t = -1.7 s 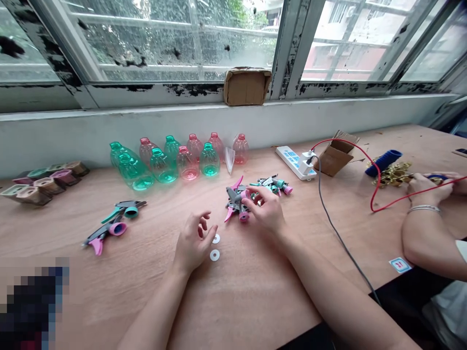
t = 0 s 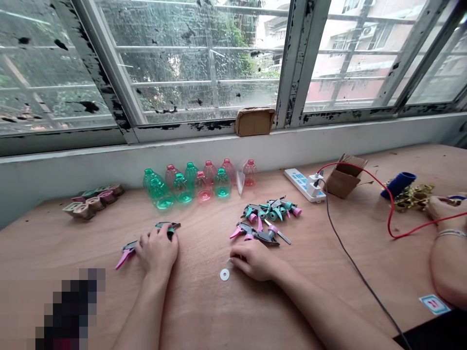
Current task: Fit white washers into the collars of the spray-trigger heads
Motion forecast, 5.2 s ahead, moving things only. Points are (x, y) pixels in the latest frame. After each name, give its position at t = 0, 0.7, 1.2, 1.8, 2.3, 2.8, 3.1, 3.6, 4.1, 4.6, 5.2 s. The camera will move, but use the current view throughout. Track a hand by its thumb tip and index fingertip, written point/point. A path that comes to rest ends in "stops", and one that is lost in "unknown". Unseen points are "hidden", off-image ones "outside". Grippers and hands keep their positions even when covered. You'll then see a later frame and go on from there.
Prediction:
teal and grey spray-trigger head: (168, 228) (213, 236) (229, 242) (229, 244) (227, 240) (224, 239) stops
white washer: (230, 261) (237, 245) (231, 244) (233, 248) hidden hidden hidden hidden hidden hidden (231, 244)
left hand: (175, 232)/(171, 227) (220, 239)/(215, 231) (229, 249)/(230, 237) (230, 255)/(236, 242) (230, 253)/(240, 245) (232, 251)/(238, 242) (230, 250)/(237, 242) (229, 248)/(236, 240) (231, 248)/(237, 242) (230, 248)/(238, 241) (228, 247)/(231, 237)
right hand: (233, 260)/(234, 264) (237, 246)/(235, 247) (236, 244)/(238, 248) (236, 246)/(235, 247) (238, 248)/(236, 244) (237, 248)/(233, 249) (238, 248)/(233, 249) (237, 245)/(232, 247) (237, 246)/(232, 246) (236, 244)/(232, 249) (236, 248)/(232, 244)

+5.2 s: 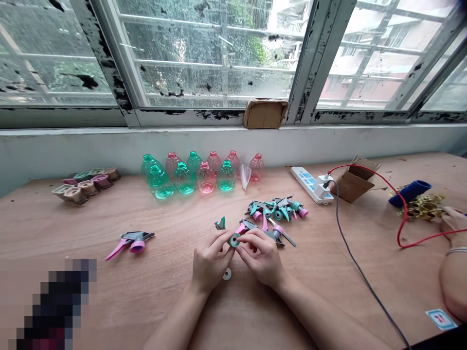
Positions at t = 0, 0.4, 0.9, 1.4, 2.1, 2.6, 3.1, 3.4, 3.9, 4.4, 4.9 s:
teal and grey spray-trigger head: (230, 235) (232, 237) (239, 228) (254, 226) (264, 228) stops
pink and grey spray-trigger head: (133, 241) (133, 241) (133, 241) (130, 241) (202, 229) (220, 238) (229, 242) (233, 246) stops
white washer: (227, 274) (227, 274) (227, 274) (227, 274) (229, 279) (236, 252) (236, 246) (236, 250) (237, 252) hidden hidden
left hand: (231, 244)/(235, 233) (232, 246)/(236, 235) (236, 250)/(246, 244) (177, 226)/(167, 224) (206, 231)/(210, 223) (224, 243)/(226, 232) (227, 250)/(239, 240) (230, 252)/(242, 240) (235, 253)/(243, 243) stops
right hand: (239, 246)/(235, 241) (240, 249)/(239, 236) (237, 250)/(237, 238) (255, 231)/(253, 221) (231, 281)/(230, 276) (238, 254)/(234, 256) (237, 250)/(236, 247) (237, 251)/(237, 245) (239, 250)/(241, 253) (237, 252)/(237, 243) (238, 250)/(235, 243)

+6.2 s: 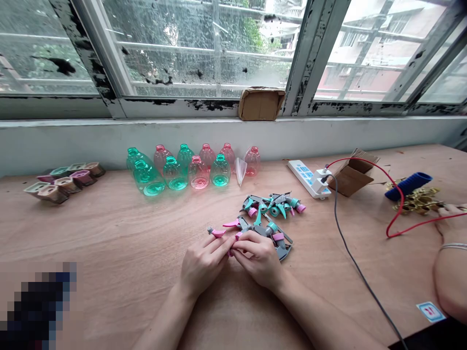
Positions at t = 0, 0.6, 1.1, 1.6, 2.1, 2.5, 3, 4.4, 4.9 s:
pink and grey spray-trigger head: (223, 239) (223, 237) (221, 233) (227, 233) (216, 227) (215, 229) (215, 233) (209, 231) (209, 231)
pink and grey spray-trigger head: (281, 247) (281, 247) (281, 247) (281, 247) (281, 247) (281, 247) (278, 270) (234, 271) (224, 268)
white washer: hidden hidden hidden hidden hidden hidden hidden (231, 245) (218, 247)
metal tweezers: (282, 232) (282, 232) (272, 221) (267, 218) (268, 217) (277, 230) (274, 234) hidden (248, 235)
left hand: (229, 250)/(236, 239) (227, 248)/(236, 238) (215, 243)/(225, 229) (230, 254)/(241, 246) (225, 246)/(232, 231) (224, 245)/(232, 227) (221, 243)/(226, 226) (236, 256)/(233, 243) (226, 254)/(225, 246)
right hand: (234, 249)/(229, 251) (234, 248)/(232, 248) (276, 225)/(276, 226) (272, 225)/(273, 227) (274, 224)/(267, 219) (273, 250)/(282, 245) (269, 251)/(280, 249) (233, 255)/(230, 235) (248, 236)/(247, 240)

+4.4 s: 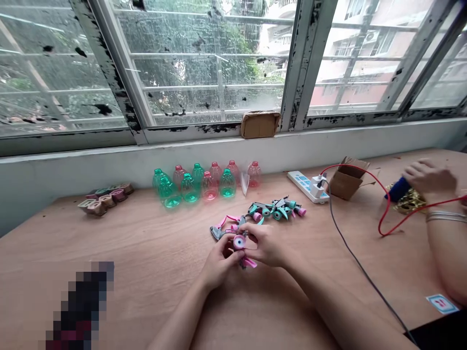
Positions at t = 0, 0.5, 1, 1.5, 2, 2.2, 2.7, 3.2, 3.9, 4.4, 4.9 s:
pink and grey spray-trigger head: (240, 247) (232, 246) (231, 246) (232, 249) (230, 247) (230, 245) (228, 244) (229, 242) (227, 244) (231, 244) (229, 237)
white washer: (239, 242) (229, 244) (232, 247) (235, 250) (233, 250) (233, 247) (232, 248) (234, 246) (236, 251) (237, 253) (232, 245)
metal tweezers: hidden (252, 232) (247, 239) (248, 240) (246, 241) (247, 239) (246, 241) (246, 241) (247, 243) (249, 246) (245, 239)
left hand: (244, 251)/(241, 241) (235, 249)/(234, 244) (235, 251)/(237, 247) (235, 254)/(239, 252) (232, 258)/(238, 252) (233, 257)/(238, 248) (232, 255)/(236, 247) (234, 255)/(239, 249) (241, 259)/(242, 249) (243, 257)/(244, 254) (239, 246)/(240, 246)
right hand: (241, 250)/(238, 234) (253, 234)/(253, 239) (254, 241)/(248, 244) (254, 242)/(248, 245) (253, 242)/(246, 244) (254, 242)/(249, 245) (253, 243)/(248, 247) (252, 242)/(249, 248) (254, 245)/(250, 250) (254, 247)/(251, 255) (251, 242)/(247, 247)

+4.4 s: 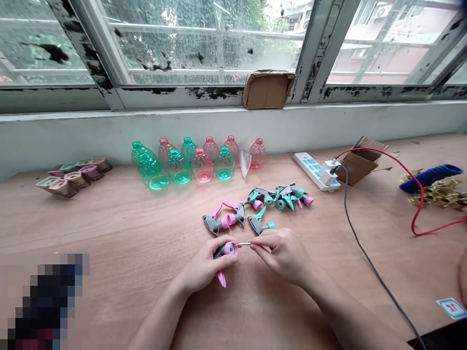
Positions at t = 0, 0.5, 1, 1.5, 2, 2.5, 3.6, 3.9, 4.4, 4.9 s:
pink and grey spray-trigger head: (226, 252) (224, 243) (228, 251) (227, 245) (231, 244) (237, 254) (241, 271) (239, 267) (237, 262) (236, 259)
white washer: (232, 249) (227, 239) (233, 248) (230, 243) (234, 242) (239, 253) (246, 270) (244, 267) (241, 262) (240, 258)
metal tweezers: (248, 244) (243, 236) (248, 243) (246, 239) (247, 238) (254, 247) (260, 260) (258, 256) (255, 254) (253, 253)
left hand: (239, 256)/(241, 249) (235, 242)/(236, 240) (238, 256)/(239, 248) (235, 249)/(237, 242) (239, 247)/(240, 239) (245, 264)/(248, 252) (250, 286)/(253, 275) (250, 282)/(250, 271) (247, 278)/(248, 267) (245, 272)/(246, 262)
right hand: (253, 243)/(249, 251) (250, 238)/(245, 242) (253, 243)/(252, 249) (252, 240)/(248, 246) (252, 239)/(255, 249) (262, 244)/(262, 251) (271, 256)/(281, 266) (265, 257)/(271, 265) (261, 257)/(263, 265) (257, 251)/(254, 257)

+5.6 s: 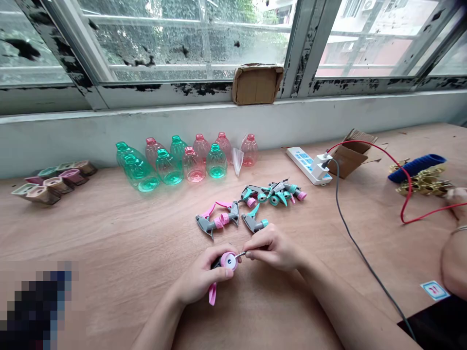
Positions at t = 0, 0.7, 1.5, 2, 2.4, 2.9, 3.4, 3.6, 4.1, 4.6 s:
pink and grey spray-trigger head: (209, 225) (209, 225) (209, 225) (209, 225) (210, 224) (208, 232) (218, 244) (221, 245) (220, 243) (219, 241)
pink and grey spray-trigger head: (223, 262) (220, 258) (176, 232) (143, 220) stops
white washer: hidden hidden hidden hidden hidden (210, 232) (221, 244) (225, 245) (224, 243) (222, 241)
white washer: (230, 261) (236, 246) (248, 259) (283, 249) (286, 248) (291, 247) stops
metal tweezers: (244, 253) (247, 244) (257, 264) (284, 255) (286, 258) (231, 235) (235, 240) stops
left hand: (236, 274)/(238, 263) (231, 265)/(231, 255) (195, 230)/(188, 223) (184, 222)/(182, 212) (215, 231)/(215, 223) (217, 237)/(214, 227) (224, 247)/(228, 236) (228, 250)/(230, 240) (226, 250)/(228, 242) (224, 245)/(225, 240)
right hand: (245, 258)/(245, 264) (250, 246)/(256, 257) (260, 280)/(246, 256) (287, 263)/(281, 249) (288, 269)/(288, 249) (233, 240)/(230, 235) (241, 241)/(237, 241) (243, 238)/(245, 245) (244, 244)/(248, 250) (242, 243)/(245, 252)

